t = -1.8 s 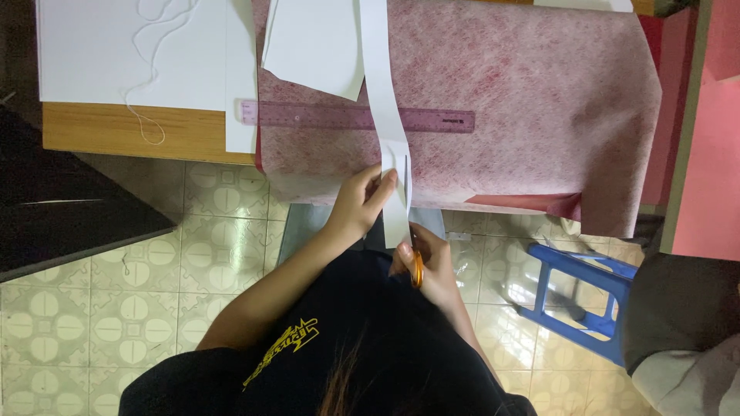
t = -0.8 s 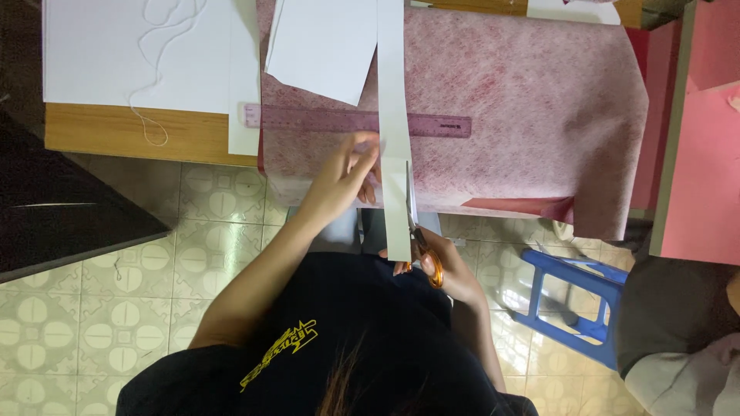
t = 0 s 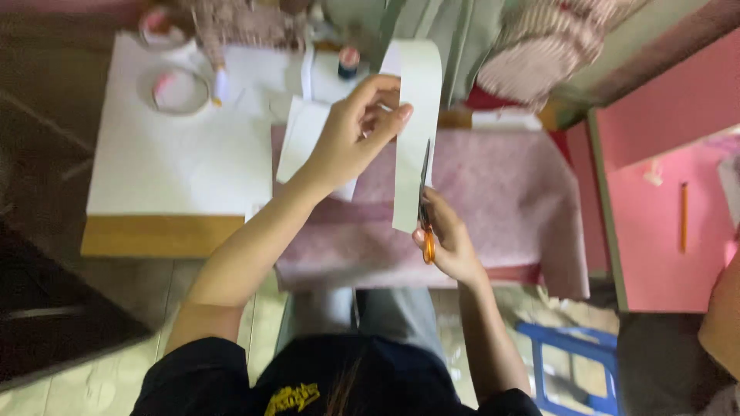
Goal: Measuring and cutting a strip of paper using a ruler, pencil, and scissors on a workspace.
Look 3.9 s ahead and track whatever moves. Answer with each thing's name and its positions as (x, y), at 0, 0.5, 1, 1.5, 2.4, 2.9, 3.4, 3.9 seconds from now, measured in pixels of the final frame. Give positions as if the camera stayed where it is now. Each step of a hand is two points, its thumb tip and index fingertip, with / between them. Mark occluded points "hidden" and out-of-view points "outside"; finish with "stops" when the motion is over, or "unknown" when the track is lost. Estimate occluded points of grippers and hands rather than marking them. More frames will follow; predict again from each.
long white paper strip: (419, 106) outside outside outside outside outside stops
orange-handled scissors: (424, 215) (370, 101) (385, 91) (383, 84) (390, 79) (394, 77) stops
left hand: (407, 115)/(404, 94) outside outside outside outside outside outside outside
right hand: (414, 230)/(411, 191) (368, 135)/(362, 78) (374, 128)/(361, 68) (377, 117)/(366, 55) (385, 108)/(373, 57) (387, 106)/(372, 54) (381, 98)/(375, 50) (389, 97)/(381, 52)

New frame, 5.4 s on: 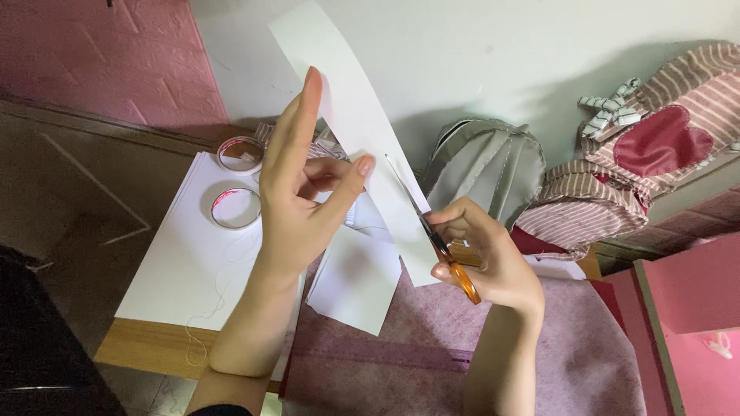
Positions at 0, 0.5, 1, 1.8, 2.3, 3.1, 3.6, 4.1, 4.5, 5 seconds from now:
long white paper strip: (353, 116) (348, 115) (345, 111) (345, 111) (363, 123) (382, 134) (378, 135) (373, 134) (370, 132) (367, 131)
left hand: (363, 158)/(316, 86) (361, 156)/(312, 85) (359, 154)/(305, 82) (355, 152)/(302, 82) (370, 166)/(327, 91) (387, 183)/(353, 104) (384, 184)/(344, 100) (381, 183)/(339, 98) (379, 183)/(335, 96) (377, 181)/(330, 94)
right hand: (431, 268)/(432, 228) (427, 268)/(432, 230) (424, 267)/(433, 233) (420, 267)/(433, 236) (423, 269)/(435, 233) (429, 269)/(432, 227) (424, 270)/(434, 231) (421, 266)/(434, 232) (415, 268)/(431, 232) (411, 268)/(427, 230)

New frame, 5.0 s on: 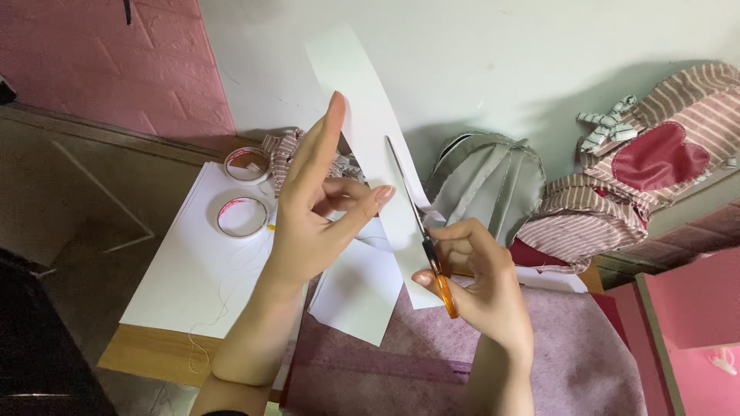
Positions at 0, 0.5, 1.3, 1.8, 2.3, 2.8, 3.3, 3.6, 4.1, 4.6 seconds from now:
long white paper strip: (375, 143) (377, 145) (401, 166) (412, 179) (409, 177) (408, 174) (404, 174) (404, 174) (362, 182) (317, 128)
left hand: (383, 191)/(341, 109) (385, 194)/(343, 107) (405, 218)/(378, 130) (412, 226)/(391, 137) (409, 223)/(386, 133) (407, 220)/(383, 130) (406, 219)/(382, 126) (405, 219)/(378, 125) (325, 161)/(264, 89) (333, 161)/(325, 128)
right hand: (415, 276)/(431, 240) (417, 274)/(434, 244) (428, 274)/(439, 235) (429, 270)/(441, 234) (423, 266)/(438, 237) (417, 267)/(436, 237) (412, 267)/(435, 237) (411, 267)/(437, 238) (409, 290)/(425, 252) (415, 285)/(428, 251)

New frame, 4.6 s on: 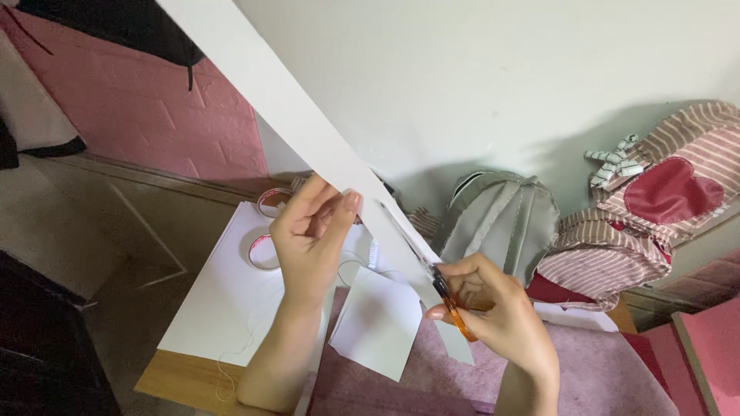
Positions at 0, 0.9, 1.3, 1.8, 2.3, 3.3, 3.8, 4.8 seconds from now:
long white paper strip: (341, 171) (394, 189) (385, 178) (384, 176) (382, 178) (385, 182) (400, 183) (399, 189)
orange-handled scissors: (436, 278) (450, 284) (447, 282) (442, 278) (439, 275) (441, 271) (442, 269) (446, 280)
left hand: (354, 198)/(347, 171) (398, 219)/(381, 239) (396, 225)/(382, 175) (393, 224)/(376, 171) (390, 223)/(370, 170) (390, 221)/(370, 166) (402, 234)/(378, 175) (391, 223)/(386, 184)

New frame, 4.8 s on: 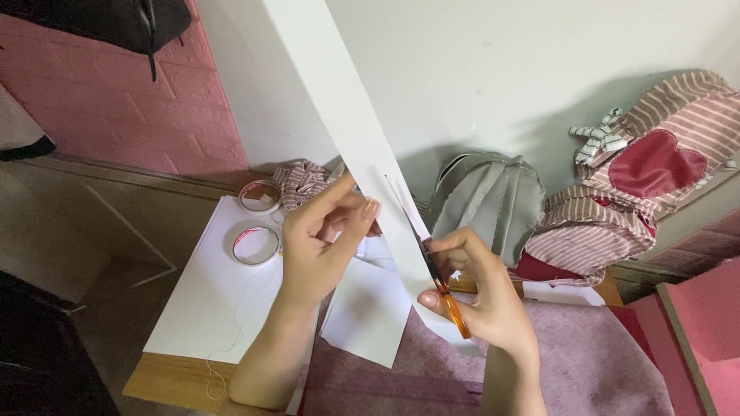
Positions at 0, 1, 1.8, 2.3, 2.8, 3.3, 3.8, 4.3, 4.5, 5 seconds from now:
long white paper strip: (378, 176) (373, 175) (371, 175) (372, 177) (372, 179) (412, 189) (398, 198) (394, 205) (391, 208) (388, 212)
orange-handled scissors: (431, 266) (427, 262) (423, 257) (421, 256) (420, 255) (443, 259) (427, 260) (425, 263) (422, 264) (419, 264)
left hand: (371, 211)/(364, 170) (369, 214)/(357, 172) (367, 209)/(354, 166) (365, 209)/(351, 165) (364, 208)/(349, 164) (405, 238)/(397, 181) (375, 214)/(377, 203) (377, 213)/(375, 223) stops
right hand: (417, 295)/(434, 257) (413, 295)/(433, 259) (409, 294)/(431, 260) (408, 291)/(430, 258) (406, 291)/(427, 257) (427, 284)/(437, 246) (413, 287)/(425, 245) (409, 288)/(417, 246) (406, 289)/(415, 246) (404, 290)/(410, 243)

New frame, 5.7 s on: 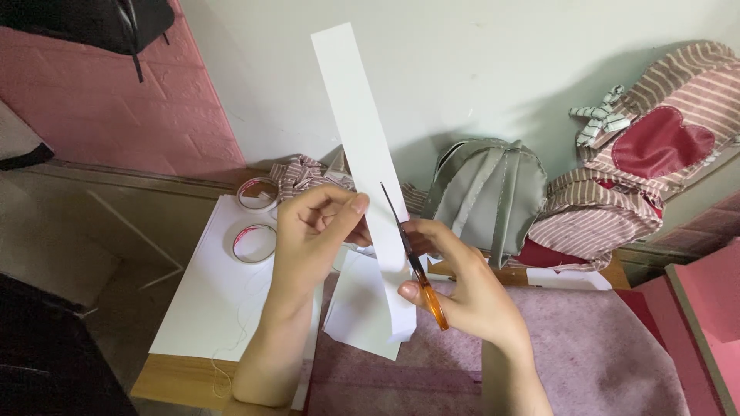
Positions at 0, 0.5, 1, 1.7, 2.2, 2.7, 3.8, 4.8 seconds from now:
long white paper strip: (384, 216) (386, 215) (394, 215) (396, 215) (394, 215) (393, 216) (369, 223) (391, 233)
left hand: (364, 201)/(367, 211) (370, 207)/(369, 219) (378, 210)/(375, 225) (381, 210)/(377, 226) (380, 210)/(376, 223) (377, 210)/(374, 222) (346, 194)/(344, 205) (377, 216)/(370, 230)
right hand: (399, 286)/(402, 231) (400, 284)/(404, 235) (389, 277)/(400, 240) (390, 275)/(407, 242) (388, 276)/(407, 244) (385, 275)/(405, 249) (387, 296)/(405, 259) (395, 292)/(410, 256)

